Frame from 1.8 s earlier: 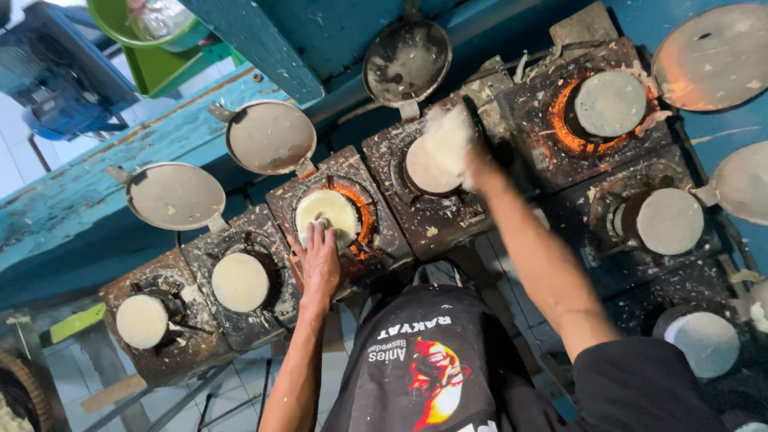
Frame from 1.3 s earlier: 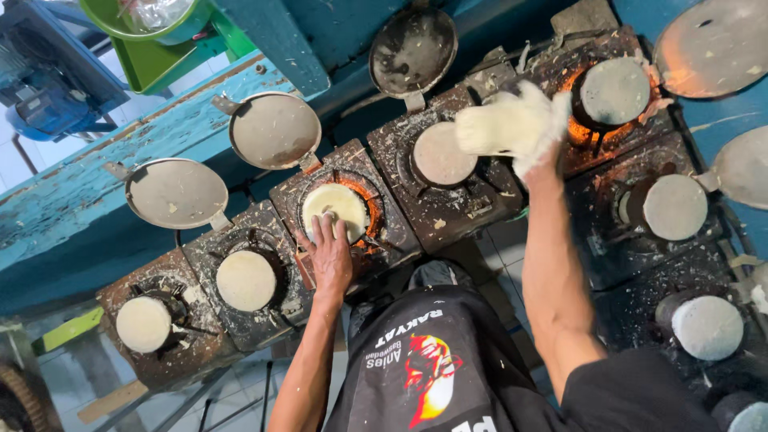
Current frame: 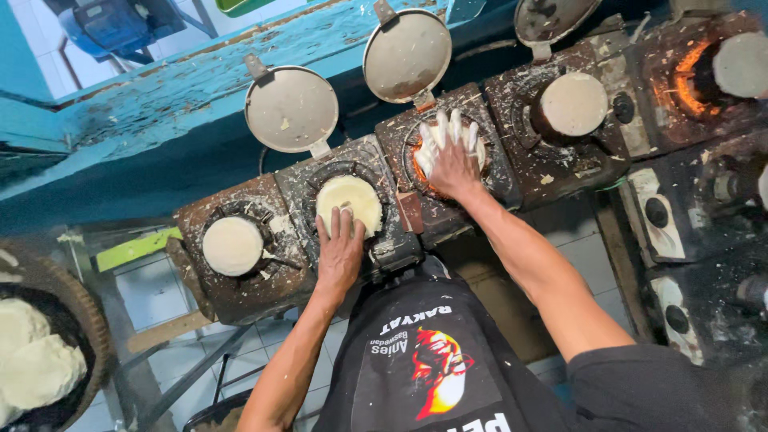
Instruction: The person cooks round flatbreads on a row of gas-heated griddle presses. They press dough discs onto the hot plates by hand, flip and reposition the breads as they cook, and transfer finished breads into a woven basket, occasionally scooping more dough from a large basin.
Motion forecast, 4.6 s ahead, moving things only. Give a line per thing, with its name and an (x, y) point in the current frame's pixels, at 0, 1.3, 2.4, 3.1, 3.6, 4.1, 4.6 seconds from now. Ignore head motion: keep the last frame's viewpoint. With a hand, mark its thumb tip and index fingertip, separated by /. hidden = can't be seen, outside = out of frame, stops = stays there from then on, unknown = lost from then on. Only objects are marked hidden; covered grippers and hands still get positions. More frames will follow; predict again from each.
sticky white dough lump: (449, 138) (512, 104) (332, 208) (337, 225) (356, 195) (346, 193) (384, 174)
stack of thin round flatbreads: (348, 205) (346, 207) (233, 235) (230, 237) (235, 239) stops
left hand: (353, 241)/(355, 219) (383, 240)/(356, 220) (238, 272)/(233, 255) (253, 257)/(234, 250) (263, 280)/(240, 254) (249, 286)/(235, 258) (241, 287)/(233, 259)
right hand: (421, 159)/(425, 129) (522, 75)/(482, 94) (323, 228)/(312, 203) (334, 234)/(323, 213) (332, 227)/(323, 195) (333, 212)/(336, 187) (388, 160)/(380, 154)

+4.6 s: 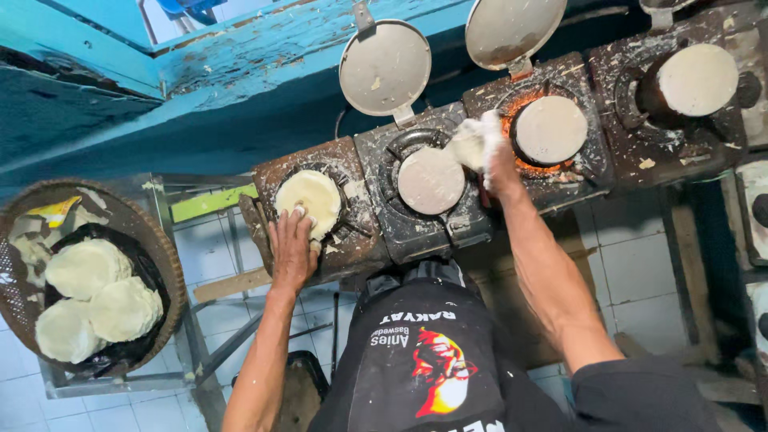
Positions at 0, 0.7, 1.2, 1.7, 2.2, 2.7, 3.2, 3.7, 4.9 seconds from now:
sticky white dough lump: (473, 143) (425, 179) (341, 227) (348, 236) (317, 258) (335, 180) (322, 200) (328, 211) (416, 211)
stack of thin round flatbreads: (307, 203) (307, 190) (81, 270) (98, 260) (98, 264) (91, 271) (85, 273) stops
left hand: (314, 248)/(311, 219) (290, 218)/(286, 200) (45, 287)/(47, 282) (79, 280)/(32, 274) (64, 279)/(20, 272) (52, 272)/(32, 264) (251, 234)/(278, 220) (252, 234)/(279, 221) (268, 264)/(267, 245)
right hand: (482, 127)/(469, 122) (446, 137)/(411, 153) (351, 195)/(326, 202) (353, 210)/(339, 211) (318, 232)/(307, 227) (320, 208)/(326, 195) (308, 219)/(325, 190) (299, 209)/(305, 191) (424, 202)/(398, 199)

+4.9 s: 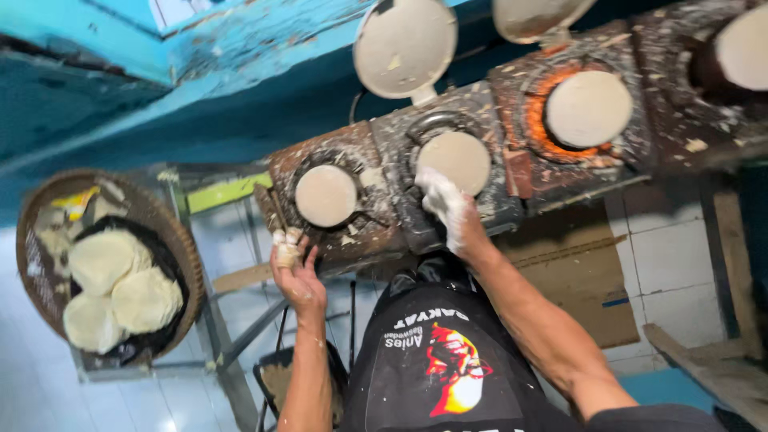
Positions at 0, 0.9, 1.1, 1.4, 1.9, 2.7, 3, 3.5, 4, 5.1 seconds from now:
sticky white dough lump: (440, 198) outside outside outside outside outside outside outside outside outside
left hand: (285, 253)/(283, 234) (565, 326)/(577, 311) (626, 339)/(639, 323) outside/(732, 421) outside outside outside outside outside outside
right hand: (449, 188)/(420, 184) outside outside outside outside outside outside outside outside outside

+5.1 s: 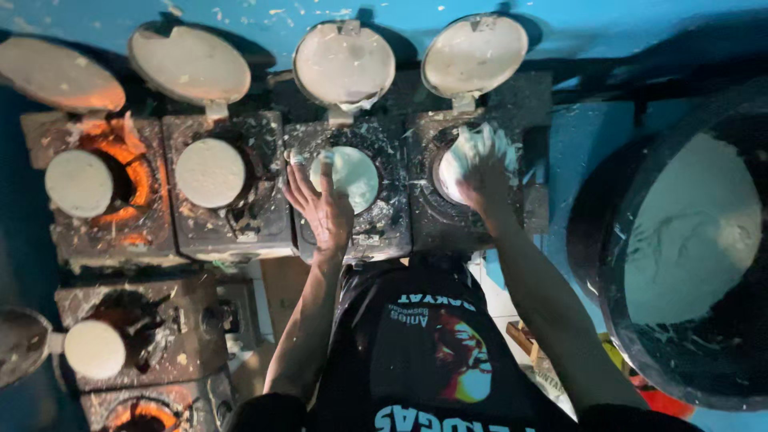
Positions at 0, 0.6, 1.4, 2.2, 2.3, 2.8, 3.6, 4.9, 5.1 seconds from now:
sticky white dough lump: (480, 151) (477, 153) (602, 146) (416, 184) (356, 180) (369, 154) (321, 209) (402, 141) (358, 170)
stack of thin round flatbreads: (344, 179) (344, 175) (341, 175) (227, 108) (185, 108) (209, 169) (214, 169) (207, 165) (163, 156)
left hand: (339, 193)/(324, 161) (373, 197)/(357, 176) (366, 190)/(348, 171) (213, 144)/(208, 127) (198, 154)/(195, 138) (211, 205)/(211, 183) (245, 207)/(221, 176) (226, 185)/(210, 171) (140, 181)/(135, 162)
right hand: (451, 169)/(455, 158) (449, 177)/(453, 164) (616, 139)/(577, 127) (398, 187)/(390, 173) (353, 185)/(344, 180) (347, 178)/(342, 155) (315, 213)/(310, 190) (394, 140)/(390, 130) (359, 134)/(345, 141)

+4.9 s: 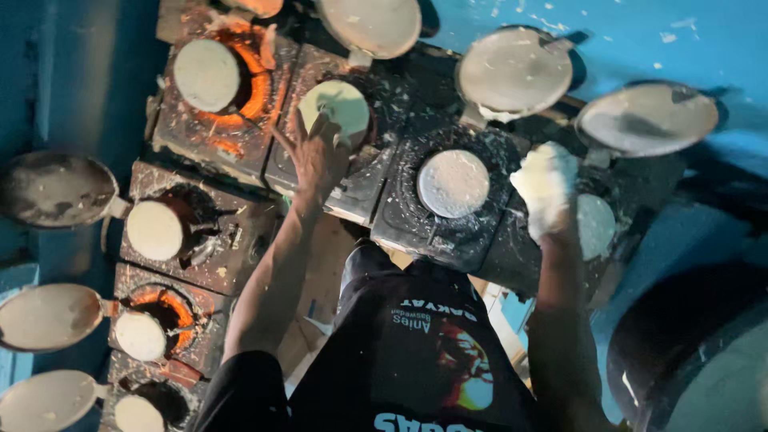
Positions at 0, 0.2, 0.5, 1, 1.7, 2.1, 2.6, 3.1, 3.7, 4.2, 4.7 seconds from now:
sticky white dough lump: (544, 178) (479, 183) (381, 130) (350, 108) (346, 96) (363, 107) (402, 98) (336, 75) (202, 66) (236, 59) (216, 92)
stack of thin round flatbreads: (334, 112) (306, 89) (114, 122) (161, 221) (167, 229) (156, 232) (146, 230) (146, 230) (153, 226) (165, 224) (168, 221)
thin round flatbread: (206, 74) (206, 74) (206, 74) (206, 74) (206, 74) (206, 74) (206, 74) (194, 56) hidden hidden hidden
left hand: (345, 139)/(337, 120) (282, 106)/(283, 85) (113, 165)/(91, 149) (173, 252)/(162, 238) (184, 260)/(154, 230) (161, 251)/(138, 218) (232, 136)/(221, 103) (177, 62)/(176, 50) (156, 247)/(144, 229) (173, 252)/(165, 239) (196, 239)/(171, 227)
right hand: (538, 175)/(533, 161) (500, 150)/(478, 149) (371, 126)/(373, 115) (336, 131)/(342, 107) (321, 120)/(324, 96) (372, 102)/(372, 98) (431, 69)/(419, 69) (312, 67)/(319, 64) (191, 90)/(184, 66) (230, 95)/(232, 66) (212, 120)/(204, 95)

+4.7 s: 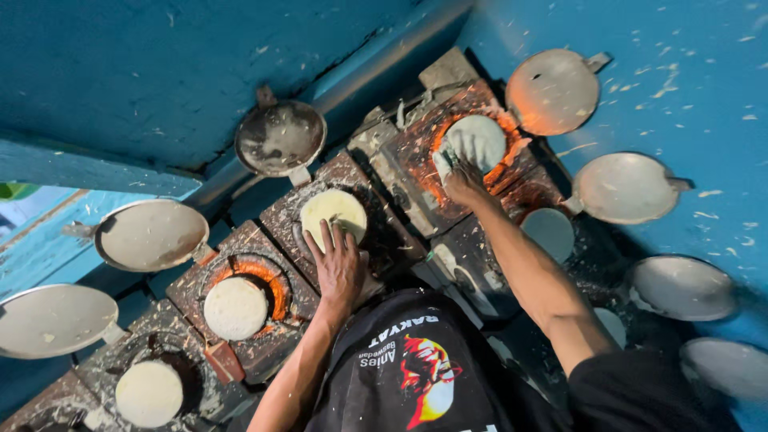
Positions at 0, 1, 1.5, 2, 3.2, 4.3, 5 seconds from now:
sticky white dough lump: (454, 156) (535, 223) (543, 319) (547, 321) (473, 151) (472, 131) (511, 183)
left hand: (361, 255)/(346, 232) (404, 220)/(386, 187) (408, 123)/(409, 90) (498, 131)/(511, 91) (424, 303)/(425, 279) (350, 258)/(340, 239) (339, 245)/(327, 229)
right hand: (436, 172)/(436, 148) (591, 194)/(537, 196) (563, 305)/(532, 286) (578, 320)/(548, 296) (468, 154)/(465, 144) (466, 138)/(464, 128) (507, 161)/(497, 157)

